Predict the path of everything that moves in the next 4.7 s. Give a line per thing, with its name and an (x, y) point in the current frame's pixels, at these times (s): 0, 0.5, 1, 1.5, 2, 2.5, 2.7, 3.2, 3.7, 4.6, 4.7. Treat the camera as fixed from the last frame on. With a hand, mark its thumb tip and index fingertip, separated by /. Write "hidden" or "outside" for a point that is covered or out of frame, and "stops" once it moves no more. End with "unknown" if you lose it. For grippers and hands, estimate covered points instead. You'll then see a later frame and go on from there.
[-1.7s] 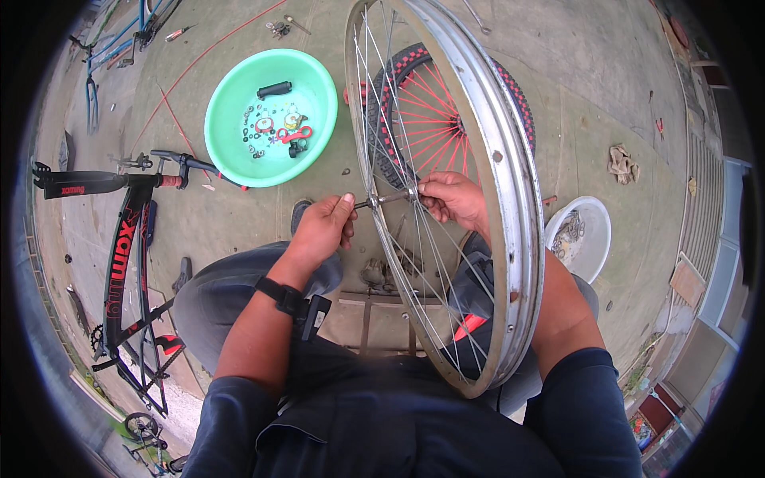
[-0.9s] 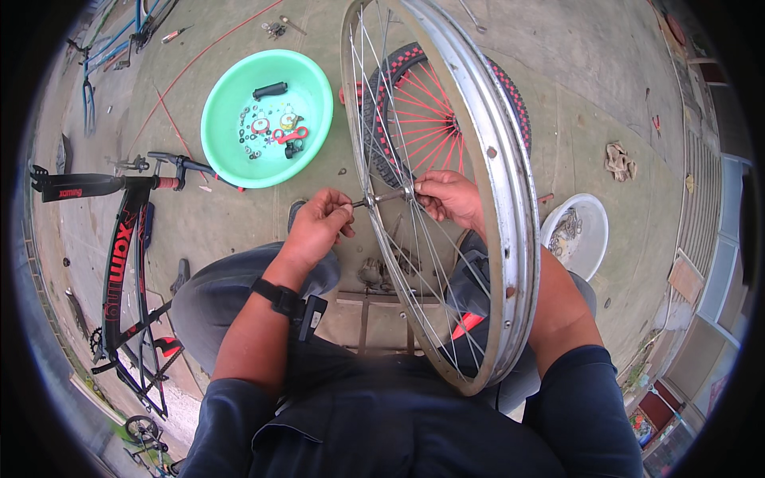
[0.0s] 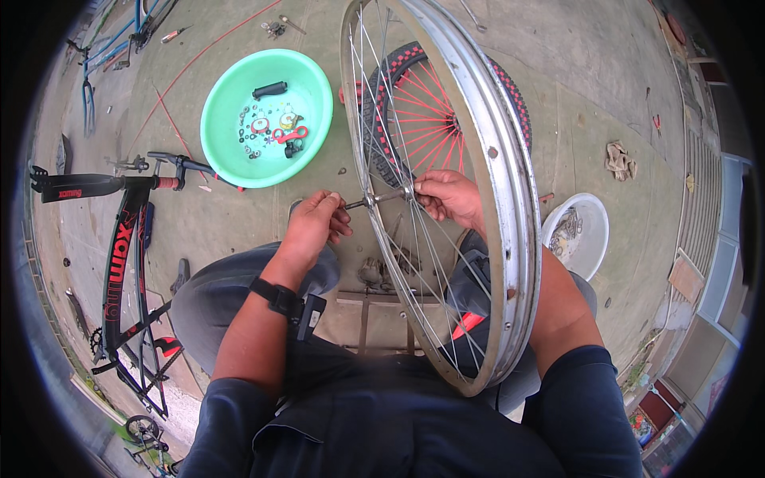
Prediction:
left hand: (335, 197)/(342, 206) (362, 213)/(359, 203) (364, 204)/(361, 204) stops

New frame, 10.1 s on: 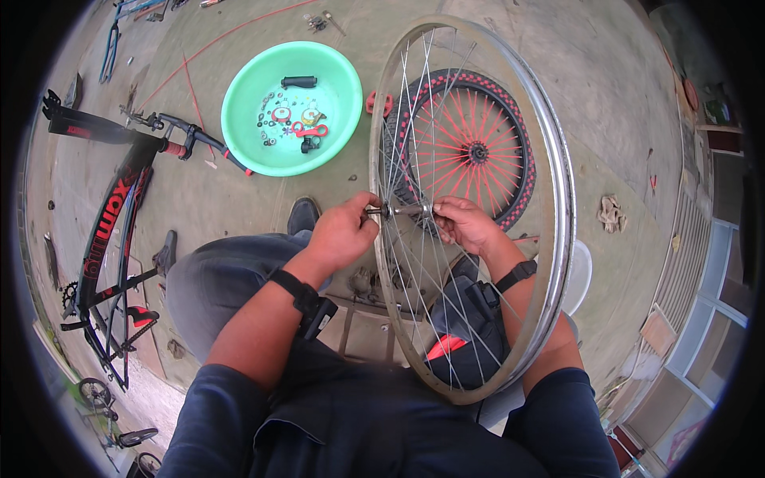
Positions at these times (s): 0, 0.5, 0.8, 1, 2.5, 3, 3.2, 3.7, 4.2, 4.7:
left hand: (370, 224)/(372, 209) (376, 224)/(377, 209) (376, 222)/(378, 207) (376, 226)/(377, 211) (385, 211)/(377, 212) stops

